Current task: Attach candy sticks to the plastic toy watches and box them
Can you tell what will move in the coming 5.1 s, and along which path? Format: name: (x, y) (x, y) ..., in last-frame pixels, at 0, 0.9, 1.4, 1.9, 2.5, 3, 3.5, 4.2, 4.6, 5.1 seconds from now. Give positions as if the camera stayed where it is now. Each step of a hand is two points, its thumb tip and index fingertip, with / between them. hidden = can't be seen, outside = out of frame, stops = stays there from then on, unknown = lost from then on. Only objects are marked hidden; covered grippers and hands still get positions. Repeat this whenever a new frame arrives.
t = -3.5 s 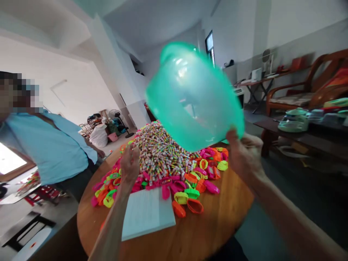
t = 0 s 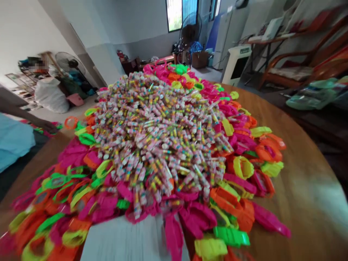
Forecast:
white book: (133, 242) (133, 242) (133, 242) outside outside outside outside outside outside outside
pink toy watch: (174, 236) (174, 236) (174, 236) (150, 257) (163, 253) (151, 214) hidden hidden hidden hidden

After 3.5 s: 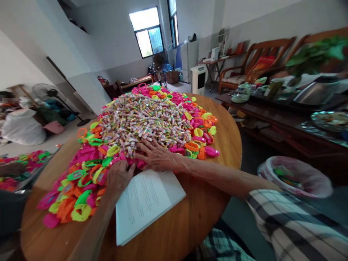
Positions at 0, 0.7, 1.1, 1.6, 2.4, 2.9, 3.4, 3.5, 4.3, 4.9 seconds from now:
white book: (148, 203) (148, 203) (148, 203) (150, 210) (149, 210) (146, 214) stops
orange toy watch: (91, 238) (91, 238) (91, 238) (91, 238) (91, 238) (91, 238) (85, 241) (96, 227) (118, 205) (124, 195)
left hand: (133, 163)/(127, 171) (129, 166)/(124, 173) (138, 179)/(136, 179) (148, 186)/(145, 178) (140, 185)/(138, 177) (70, 238)/(62, 234) (94, 238)/(81, 237) (94, 235)/(89, 234) (116, 191)/(117, 203) unknown

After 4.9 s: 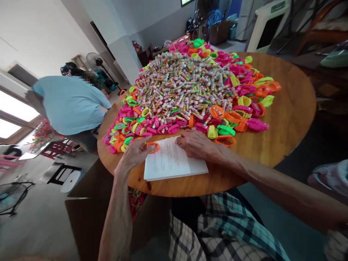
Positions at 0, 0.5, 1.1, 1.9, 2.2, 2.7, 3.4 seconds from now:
orange toy watch: (156, 143) (159, 139) (160, 140) (165, 138) (166, 138) (164, 138) (99, 155)
wrapped candy stick: hidden (172, 142) (169, 138) (168, 140) (160, 141) (145, 143) (120, 146)
right hand: (184, 144)/(183, 146) (177, 143)/(176, 145) (172, 140)/(171, 140) (171, 143)/(169, 144) (173, 144)/(174, 147) (172, 147)/(175, 150) (172, 132)/(170, 128)

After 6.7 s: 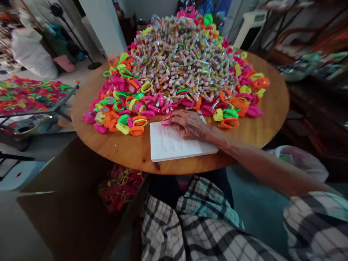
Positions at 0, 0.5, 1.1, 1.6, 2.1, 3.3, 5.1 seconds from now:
pink toy watch: (167, 121) (163, 122) (164, 121) (168, 123) (166, 122) (167, 125) (102, 182)
wrapped candy stick: hidden hidden hidden (168, 98) (179, 124) (173, 123) hidden
right hand: (174, 126)/(167, 125) (174, 126)/(166, 125) (177, 111)/(171, 112) (170, 108)/(169, 108) (187, 133)/(185, 134) (177, 125)/(174, 126) (181, 102)/(176, 102)

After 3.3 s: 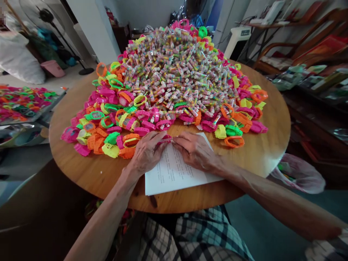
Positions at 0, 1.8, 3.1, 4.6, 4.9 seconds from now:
pink toy watch: (165, 141) (79, 233) hidden hidden hidden
right hand: (176, 144)/(173, 144) (180, 117)/(174, 116) (187, 147)/(178, 142) (175, 142)/(173, 140) (175, 140)/(173, 141)

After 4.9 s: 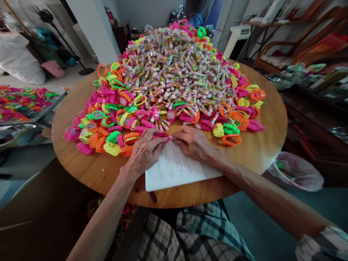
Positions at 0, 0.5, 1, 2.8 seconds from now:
left hand: (163, 142)/(167, 139) (164, 142)/(168, 139) (163, 141)/(168, 140) (118, 168)/(117, 158)
right hand: (174, 139)/(172, 140) (177, 141)/(171, 142) (175, 145)/(176, 148) unknown

